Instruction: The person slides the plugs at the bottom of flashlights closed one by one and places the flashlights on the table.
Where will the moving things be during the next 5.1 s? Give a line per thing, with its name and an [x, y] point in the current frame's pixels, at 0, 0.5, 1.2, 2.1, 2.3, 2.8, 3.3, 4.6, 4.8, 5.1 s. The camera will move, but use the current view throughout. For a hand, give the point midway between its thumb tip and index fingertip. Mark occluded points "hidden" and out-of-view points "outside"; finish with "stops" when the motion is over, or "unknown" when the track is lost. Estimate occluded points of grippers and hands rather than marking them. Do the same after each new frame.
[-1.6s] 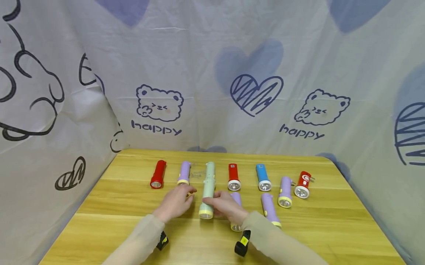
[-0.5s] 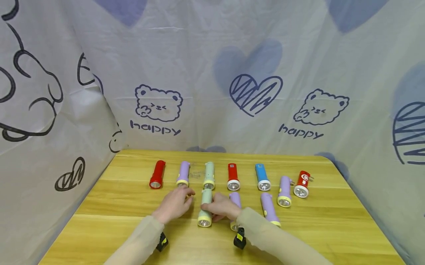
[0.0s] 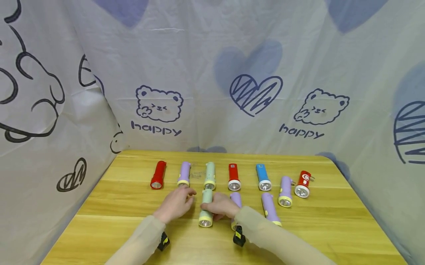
pale green flashlight: [207, 208] [209, 211] [209, 213] [204, 218] stops
left hand: [195, 193] [195, 193] [195, 193] [209, 182] [216, 181] [241, 185] [250, 194] [246, 196] stops
right hand: [204, 203] [205, 204] [206, 205] [235, 182] [249, 179] [278, 179] [274, 183] [270, 183] [270, 184] [270, 187]

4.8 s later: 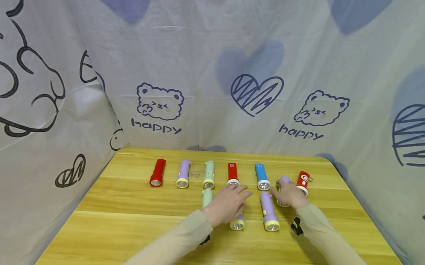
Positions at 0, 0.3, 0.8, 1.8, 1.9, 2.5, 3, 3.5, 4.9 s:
purple flashlight: [284, 191] [283, 193] [285, 188] [270, 178] [265, 177] [247, 178] [239, 181] [235, 185] [236, 187]
left hand: [246, 195] [244, 194] [243, 193] [234, 188] [232, 187] [219, 174] [217, 167] [219, 162] [223, 175]
right hand: [269, 184] [269, 187] [272, 185] [263, 169] [260, 170] [241, 173] [234, 174] [231, 178] [233, 182]

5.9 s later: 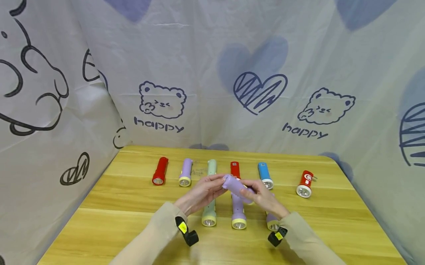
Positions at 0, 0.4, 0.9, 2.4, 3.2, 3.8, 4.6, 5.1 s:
purple flashlight: [238, 189] [238, 190] [238, 192] [232, 198] [224, 201] [215, 198] [188, 198] [178, 200]
left hand: [226, 176] [226, 175] [227, 175] [223, 177] [218, 176] [206, 168] [177, 169] [167, 177]
right hand: [233, 184] [234, 186] [233, 187] [228, 196] [223, 200] [212, 196] [187, 194] [176, 196]

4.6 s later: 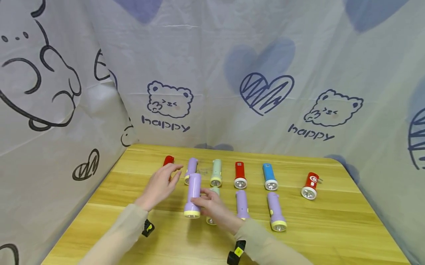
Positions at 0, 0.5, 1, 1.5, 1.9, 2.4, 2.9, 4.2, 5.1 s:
purple flashlight: [193, 196] [184, 197] [182, 197] [181, 201] [181, 203] [183, 204] [185, 204] [186, 197] [186, 197]
left hand: [183, 167] [173, 175] [170, 180] [169, 180] [169, 181] [171, 181] [172, 181] [199, 169] [240, 179]
right hand: [192, 192] [182, 194] [180, 195] [179, 199] [180, 200] [182, 201] [184, 200] [225, 180] [295, 175]

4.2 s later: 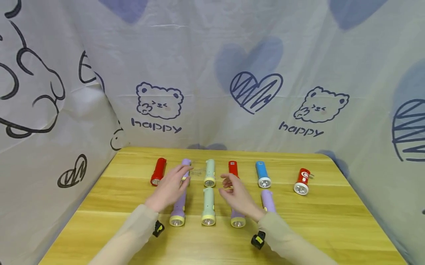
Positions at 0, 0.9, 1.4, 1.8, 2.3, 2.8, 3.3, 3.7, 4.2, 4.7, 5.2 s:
red flashlight with white rim: [302, 182] [302, 182] [302, 179] [302, 179] [296, 183] [291, 188] [286, 176] [271, 178] [255, 183] [247, 187] [244, 190]
left hand: [192, 171] [233, 178] [238, 180] [237, 180] [238, 181] [237, 180] [233, 178] [229, 175] [226, 168] [228, 167] [228, 172]
right hand: [218, 180] [287, 172] [287, 173] [287, 174] [282, 182] [281, 189] [281, 177] [265, 172] [247, 178] [240, 181] [237, 184]

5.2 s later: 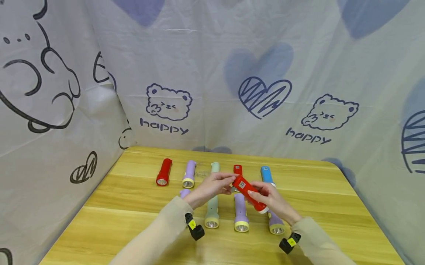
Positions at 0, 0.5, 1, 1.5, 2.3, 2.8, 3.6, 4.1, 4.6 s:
red flashlight with white rim: [251, 194] [248, 195] [248, 195] [248, 196] [243, 197] [243, 198] [242, 198] [239, 199] [234, 199]
right hand: [243, 188] [241, 190] [242, 190] [243, 191] [239, 192] [238, 193] [237, 192] [235, 194] [231, 197]

